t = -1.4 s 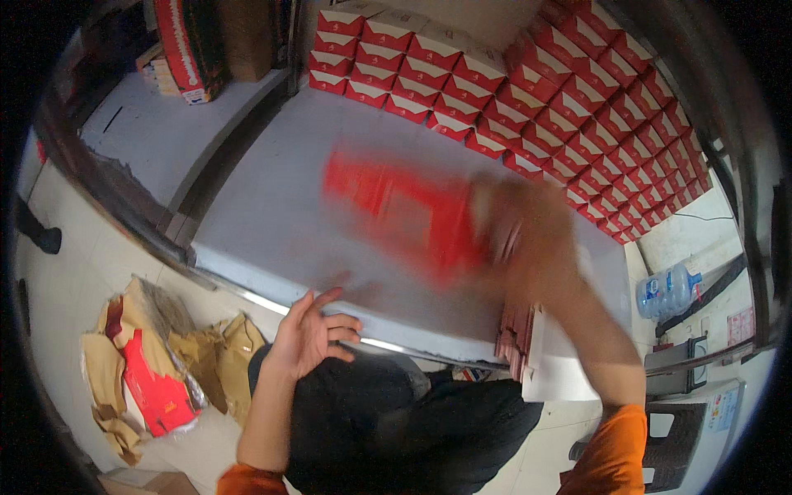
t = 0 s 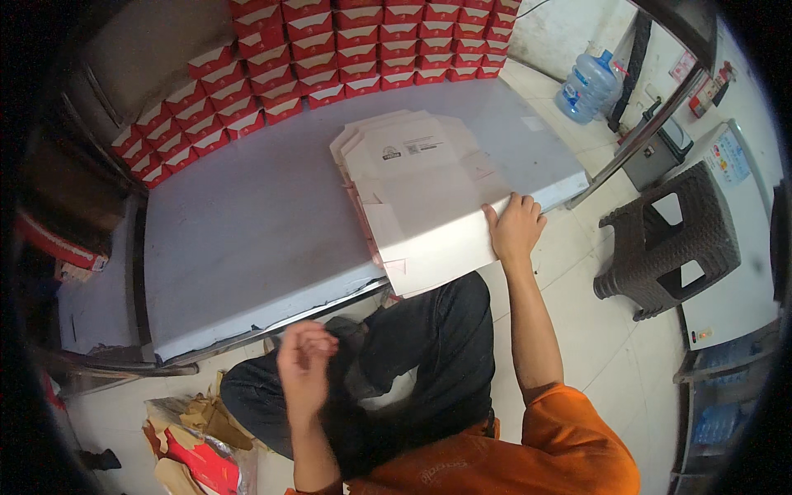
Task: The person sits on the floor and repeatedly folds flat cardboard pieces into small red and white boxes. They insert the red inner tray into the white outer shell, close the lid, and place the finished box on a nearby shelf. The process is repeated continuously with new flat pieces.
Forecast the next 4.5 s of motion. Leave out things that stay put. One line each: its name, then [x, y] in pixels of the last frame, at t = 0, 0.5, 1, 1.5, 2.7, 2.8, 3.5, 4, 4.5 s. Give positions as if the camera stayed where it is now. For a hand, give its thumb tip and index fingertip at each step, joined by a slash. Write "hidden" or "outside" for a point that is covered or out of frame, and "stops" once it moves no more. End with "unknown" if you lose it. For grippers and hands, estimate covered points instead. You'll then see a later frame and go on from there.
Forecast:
red and white cardboard box: [431, 198] [445, 198] [437, 207] [403, 216] [292, 286] [274, 306] [238, 382] [207, 386] [227, 377]
red and white cardboard box: hidden hidden hidden hidden [360, 272] [360, 252] hidden hidden hidden
left hand: [323, 341]/[319, 330] [391, 353]/[387, 334] [436, 291]/[423, 258] [463, 279]/[453, 241] [256, 294]/[272, 282] [232, 314]/[245, 299] [308, 336]/[278, 305] [356, 302]/[311, 280] [358, 305]/[305, 286]
right hand: [490, 209]/[513, 201] [521, 166]/[528, 145] [502, 216]/[525, 194] [477, 244]/[480, 227] [378, 343]/[392, 270] [410, 307]/[419, 268] [382, 334]/[369, 323] [359, 313]/[350, 302] [369, 330]/[364, 321]

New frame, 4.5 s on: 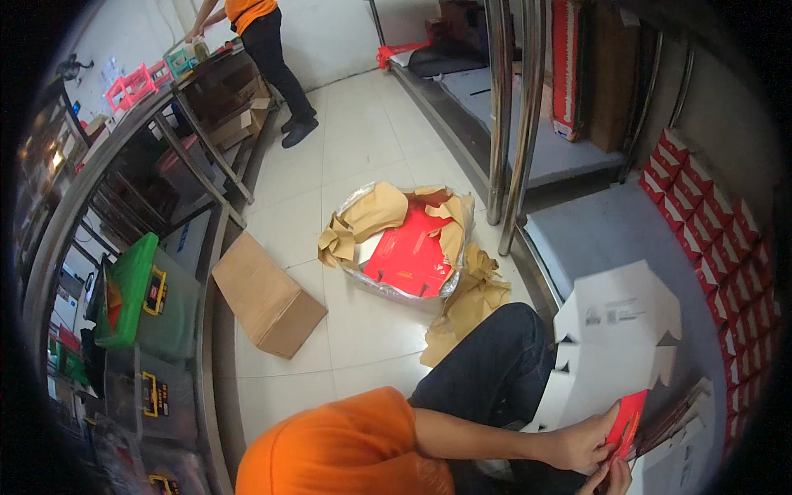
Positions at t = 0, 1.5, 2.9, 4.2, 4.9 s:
red and white cardboard box: [609, 365] [603, 380] [614, 394] [568, 427] [583, 420]
left hand: [611, 444]/[625, 395] [574, 446]/[602, 415] [542, 479]/[590, 451] [535, 444]/[535, 441] [581, 408]/[587, 403]
right hand: [608, 463]/[616, 459] [563, 466]/[582, 456] [570, 453]/[576, 462] [563, 473]/[582, 467] [536, 467]/[571, 455]

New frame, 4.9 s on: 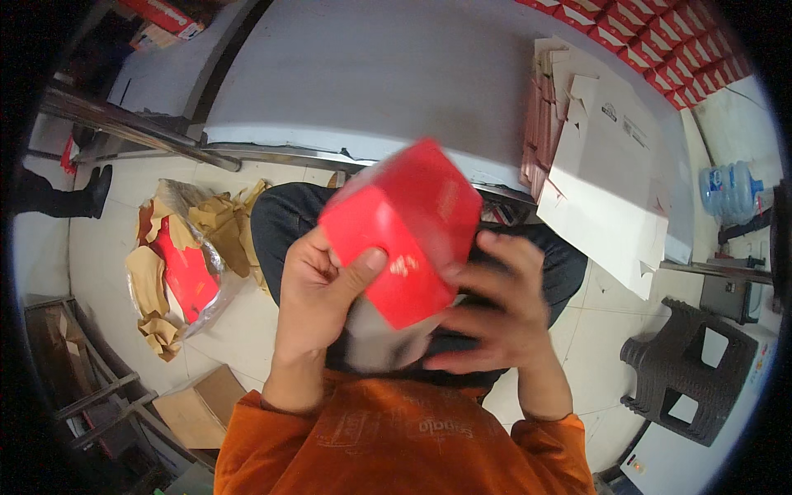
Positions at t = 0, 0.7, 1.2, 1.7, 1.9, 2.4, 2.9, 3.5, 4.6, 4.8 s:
red and white cardboard box: [402, 241] [449, 263] [437, 264] [426, 296] [423, 296] [415, 277] [440, 249] [365, 228] outside outside
left hand: [375, 241]/[385, 220] [453, 251]/[454, 235] [291, 314]/[360, 238] [400, 344]/[412, 206] [412, 349]/[417, 211] [348, 266]/[352, 200] [382, 241]/[350, 201] [339, 149]/[363, 148] [341, 140]/[340, 125] [338, 143]/[337, 124]
right hand: [428, 329]/[440, 290] [500, 269]/[515, 231] [492, 273]/[511, 219] [433, 300]/[451, 263] [440, 288]/[448, 278] [471, 281]/[478, 242] [515, 258]/[521, 224] [395, 264]/[349, 247] outside outside

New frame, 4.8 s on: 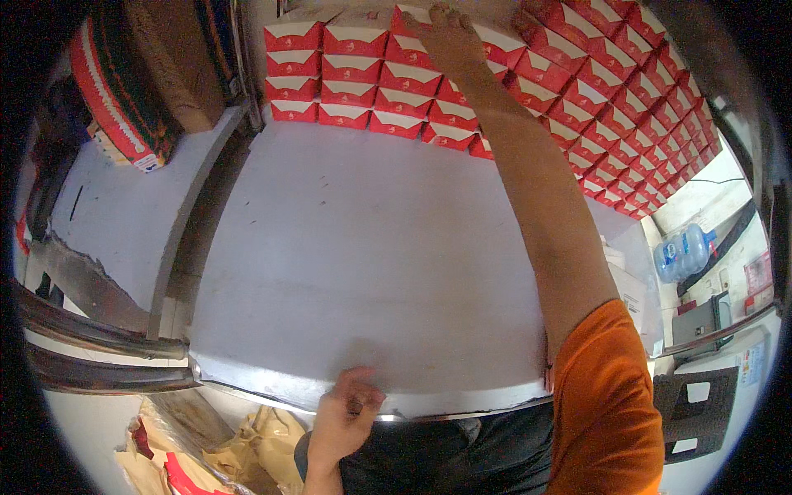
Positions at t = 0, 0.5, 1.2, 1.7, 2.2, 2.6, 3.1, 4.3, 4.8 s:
red and white cardboard box: [421, 21] [433, 35] [433, 35] [433, 35] [433, 35] [433, 35] hidden hidden hidden
red and white cardboard box: [629, 291] [629, 291] [623, 361] [671, 411] [651, 478] [651, 477] outside outside outside
left hand: [378, 396]/[371, 371] [376, 396]/[372, 374] [398, 397]/[392, 384] [629, 439]/[625, 421] [572, 451]/[572, 427] outside/[575, 477] outside outside outside
right hand: [423, 35]/[401, 7] [457, 63]/[464, 37] [616, 364]/[640, 360] [621, 419]/[631, 411] [586, 461]/[600, 458] [587, 471]/[589, 464] [526, 481]/[547, 445] outside outside

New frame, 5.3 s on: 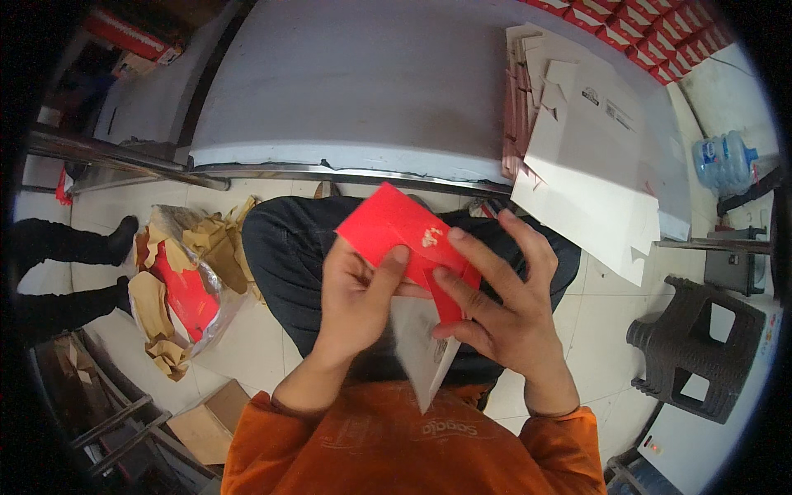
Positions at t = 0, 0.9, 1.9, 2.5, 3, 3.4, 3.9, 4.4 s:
red and white cardboard box: [415, 266] [434, 249] [350, 274] [404, 314] [391, 255] [385, 251] [395, 251] [354, 276]
left hand: [401, 253]/[405, 226] [456, 259]/[455, 233] [314, 320]/[370, 206] [393, 355]/[413, 232] [316, 270]/[310, 210] [316, 264]/[323, 236] [348, 256]/[328, 220] [320, 215]/[340, 203]
right hand: [440, 328]/[448, 281] [479, 287]/[477, 233] [448, 254]/[444, 230] [429, 314]/[428, 296] [452, 266]/[463, 213] [453, 263]/[447, 225] [447, 262]/[462, 231] [400, 359]/[342, 304]

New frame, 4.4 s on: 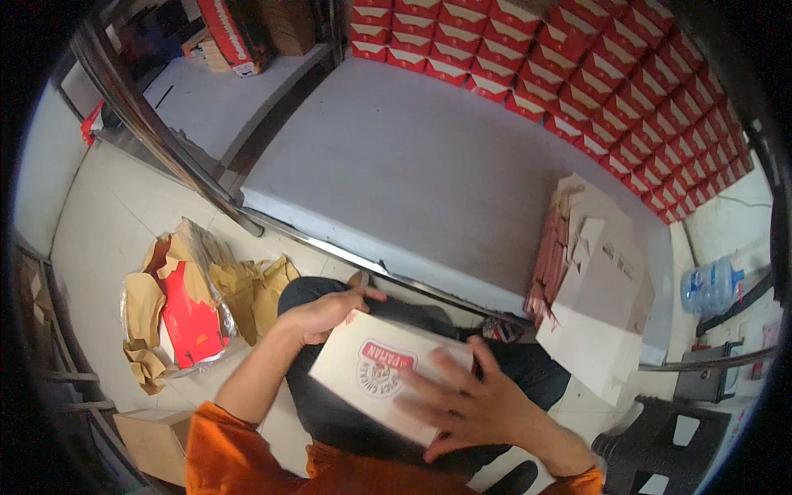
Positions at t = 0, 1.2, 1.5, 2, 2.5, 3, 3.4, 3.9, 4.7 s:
red and white cardboard box: [390, 371] [244, 261] [244, 259] [229, 274] outside outside outside outside hidden
red and white cardboard box blank: [603, 309] [603, 309] [603, 309] [603, 309] [603, 309] [603, 309] [603, 309] [579, 310] [585, 307]
left hand: [363, 306]/[380, 299] [259, 297]/[252, 304] [259, 290]/[239, 289] [201, 273]/[203, 263] [423, 281]/[425, 269] [422, 307]/[425, 285] [404, 301]/[409, 285] [521, 366]/[530, 353] [580, 344]/[575, 345]
right hand: [424, 447]/[400, 400] [282, 309]/[260, 262] [269, 303]/[260, 250] [259, 319]/[228, 287] [417, 2]/outside [457, 7]/outside [575, 258]/[611, 254] [606, 354]/[631, 366] [574, 367]/[576, 362]

